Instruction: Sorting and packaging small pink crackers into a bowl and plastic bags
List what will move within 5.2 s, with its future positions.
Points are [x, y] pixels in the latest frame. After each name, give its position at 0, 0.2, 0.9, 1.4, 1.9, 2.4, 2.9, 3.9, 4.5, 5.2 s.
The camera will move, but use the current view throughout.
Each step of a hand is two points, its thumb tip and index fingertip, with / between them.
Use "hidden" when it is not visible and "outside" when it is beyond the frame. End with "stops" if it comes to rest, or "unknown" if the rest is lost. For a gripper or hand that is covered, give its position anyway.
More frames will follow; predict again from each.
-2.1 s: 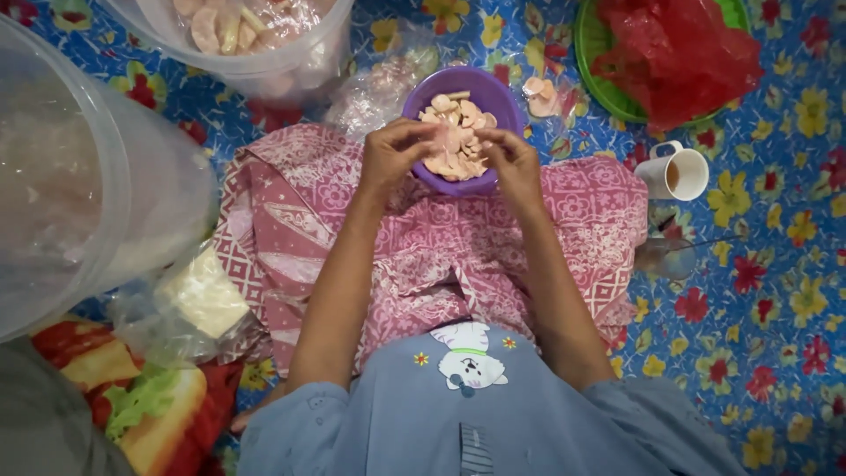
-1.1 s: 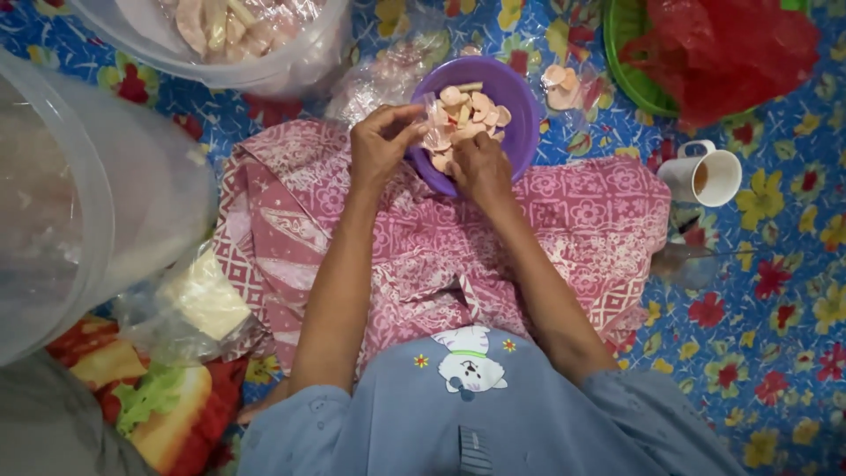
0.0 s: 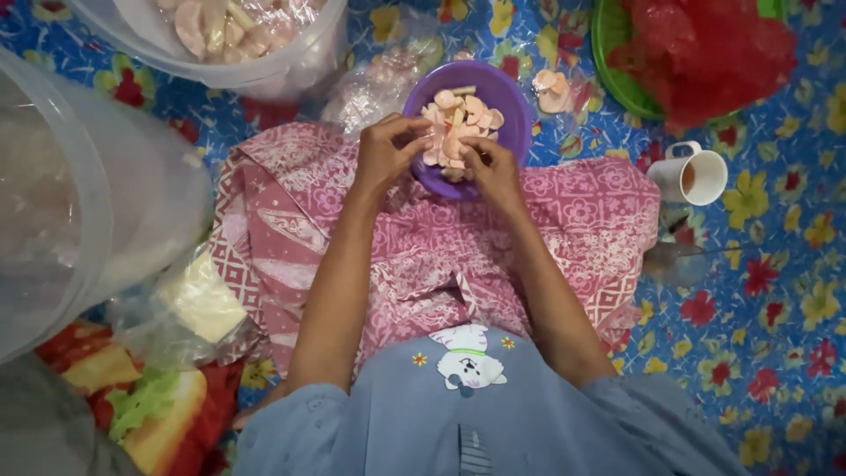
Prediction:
small clear plastic bag of pink crackers: [444, 139] [449, 145] [448, 160] [443, 160] [449, 152] [417, 121] [423, 127] [442, 162] [447, 153] [411, 115]
left hand: [434, 145]/[431, 124] [438, 157]/[437, 136] [445, 177]/[446, 147] [448, 183]/[453, 146] [449, 163]/[455, 136] [411, 115]/[403, 95] [427, 127]/[418, 90] [438, 173]/[447, 141] [439, 172]/[448, 145] [410, 113]/[403, 93]
right hand: [466, 151]/[463, 142] [466, 156]/[463, 146] [465, 168]/[462, 155] [449, 169]/[456, 149] [454, 165]/[464, 141] [464, 135]/[457, 120] [441, 127]/[438, 117] [453, 161]/[452, 159] [463, 151]/[463, 148] [437, 116]/[432, 100]

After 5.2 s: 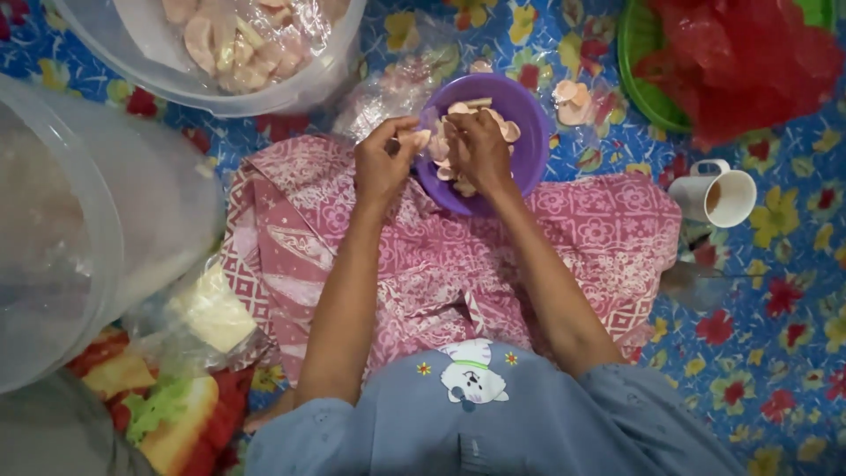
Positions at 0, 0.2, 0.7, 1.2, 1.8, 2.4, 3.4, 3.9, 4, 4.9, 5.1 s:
small clear plastic bag of pink crackers: [426, 141] [425, 143] [440, 153] [452, 161] [455, 166] [449, 165] [450, 167] [450, 175] [449, 177] [447, 178] [457, 170]
left hand: [425, 139]/[418, 120] [422, 138]/[418, 120] [425, 149]/[426, 130] [434, 171]/[438, 152] [450, 193]/[451, 162] [451, 185]/[452, 152] [446, 171]/[452, 150] [446, 185]/[452, 158] [445, 187]/[449, 158] [431, 175]/[445, 147] [414, 152]/[420, 127]
right hand: [452, 138]/[448, 121] [452, 140]/[451, 127] [469, 155]/[474, 147] [481, 170]/[487, 162] [475, 183]/[480, 175] [461, 184]/[470, 166] [459, 180]/[462, 172] [458, 192]/[461, 183] [458, 195]/[467, 178] [457, 206]/[459, 208] [485, 189]/[481, 189]

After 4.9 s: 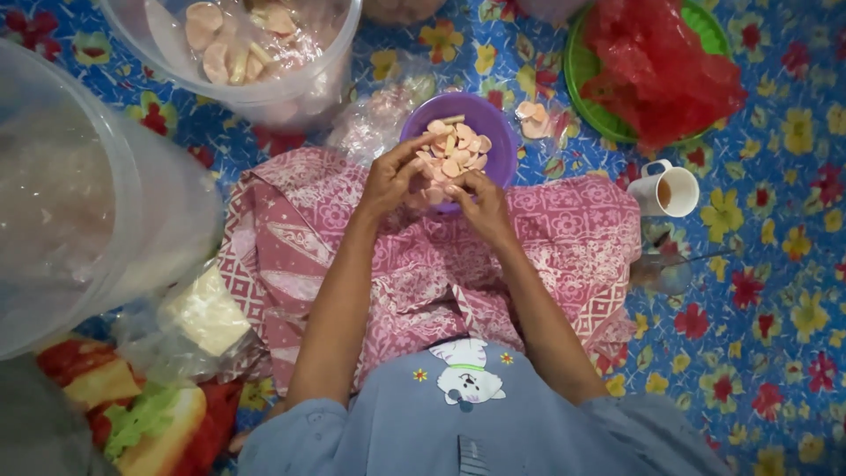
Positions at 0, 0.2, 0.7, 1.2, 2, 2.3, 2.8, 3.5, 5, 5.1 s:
small clear plastic bag of pink crackers: [434, 178] [442, 170] [541, 113] stops
small clear plastic bag of pink crackers: hidden hidden hidden hidden [411, 48] [420, 27] [428, 125] [451, 178] [451, 153] [451, 152]
left hand: [419, 160]/[430, 134] [403, 139]/[407, 117] [361, 123]/[358, 107] [346, 118]/[338, 102] [355, 105]/[349, 90] [361, 105]/[358, 91] [421, 137]/[422, 129] [449, 186]/[446, 179] [445, 154]/[447, 150] [444, 153]/[448, 142]
right hand: [444, 192]/[446, 194] [468, 171]/[464, 173] [568, 122]/[576, 109] [469, 106]/[469, 96] [418, 44]/[415, 30] [427, 33]/[432, 31] [441, 133]/[442, 127] [455, 187]/[459, 184] [464, 157]/[454, 156] [467, 160]/[456, 157]

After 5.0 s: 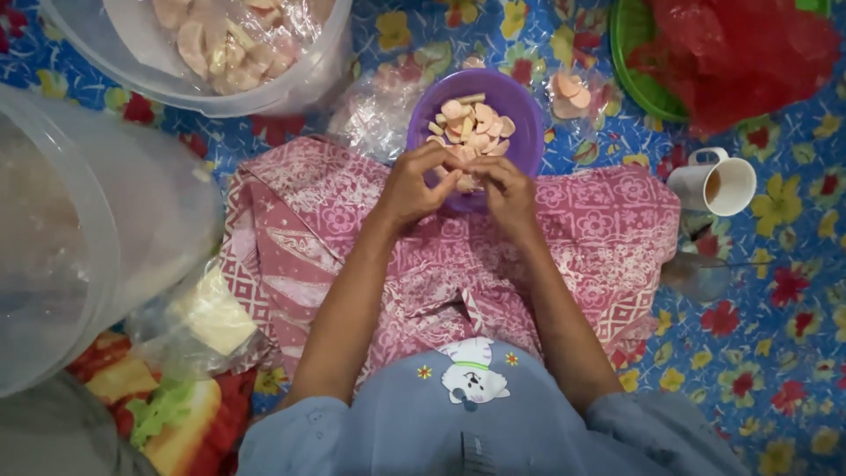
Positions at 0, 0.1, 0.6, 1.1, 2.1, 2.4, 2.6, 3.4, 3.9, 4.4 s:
small clear plastic bag of pink crackers: [465, 172] [465, 172] [462, 178] [451, 180] [443, 165] [461, 167] [464, 167] [457, 173] [449, 179] [440, 187]
left hand: [459, 174]/[460, 171] [456, 174]/[462, 164] [459, 189]/[459, 163] [432, 171]/[423, 156] [428, 169]/[420, 155] [435, 172]/[431, 156] [443, 174]/[439, 158] [452, 188]/[453, 158] [452, 197]/[448, 158] [450, 199]/[444, 161]
right hand: [479, 174]/[469, 175] [482, 178]/[471, 177] [477, 184]/[468, 179] [485, 189]/[478, 177] [466, 174]/[464, 166] [491, 166]/[486, 155] [493, 157]/[487, 151] [476, 161]/[472, 152] [468, 182]/[462, 160] [455, 185]/[454, 172]

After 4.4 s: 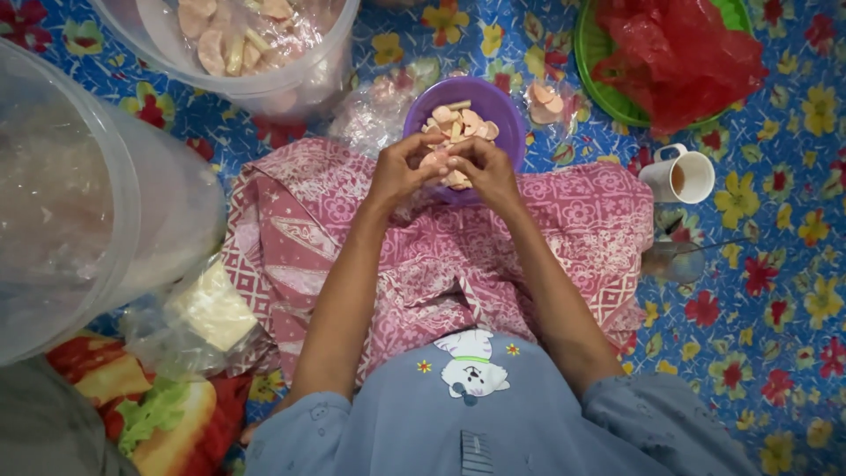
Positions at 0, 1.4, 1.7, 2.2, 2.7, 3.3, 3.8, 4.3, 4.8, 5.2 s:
small clear plastic bag of pink crackers: [439, 164] [449, 175] [452, 179] [452, 180] [452, 190] [444, 189] [453, 165] [557, 93] [551, 104] [551, 104]
left hand: [448, 174]/[442, 138] [442, 159]/[443, 152] [445, 177]/[445, 162] [443, 189]/[444, 178] [442, 188]/[445, 175] [446, 177]/[446, 165] [442, 138]/[433, 117] [357, 109]/[354, 98] [386, 147]/[378, 124] [366, 135]/[361, 116]
right hand: [453, 162]/[452, 150] [461, 155]/[462, 154] [463, 164]/[462, 163] [462, 173]/[461, 173] [462, 172]/[461, 172] [453, 170]/[453, 167] [473, 145]/[471, 143] [575, 106]/[598, 86] [535, 143]/[552, 123] [529, 167]/[537, 148]

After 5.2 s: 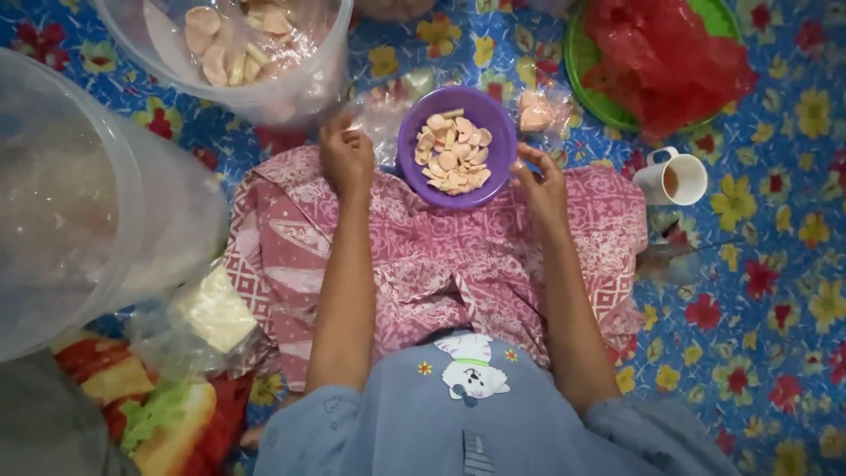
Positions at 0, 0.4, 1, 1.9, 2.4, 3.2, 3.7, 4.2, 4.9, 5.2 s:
small empty clear plastic bag: [373, 119] [373, 116] [432, 185] [441, 166] [440, 156] [435, 166] [433, 159] [438, 153] [440, 143] [452, 134]
left hand: [359, 140]/[353, 122] [356, 132]/[329, 110] [427, 161]/[409, 115] [422, 150]/[416, 122] [420, 152]/[423, 148] [439, 176]/[433, 171] [432, 177]/[427, 178] [435, 168]/[424, 166] [413, 129]/[404, 112] [437, 158]/[415, 109]
right hand: [515, 166]/[522, 148] [515, 173]/[519, 159] [472, 173]/[469, 162] [475, 152]/[473, 152] [456, 160]/[455, 159] [444, 180]/[439, 173] [437, 170]/[440, 161] [440, 167]/[451, 149] [461, 158]/[456, 144] [468, 160]/[470, 141]

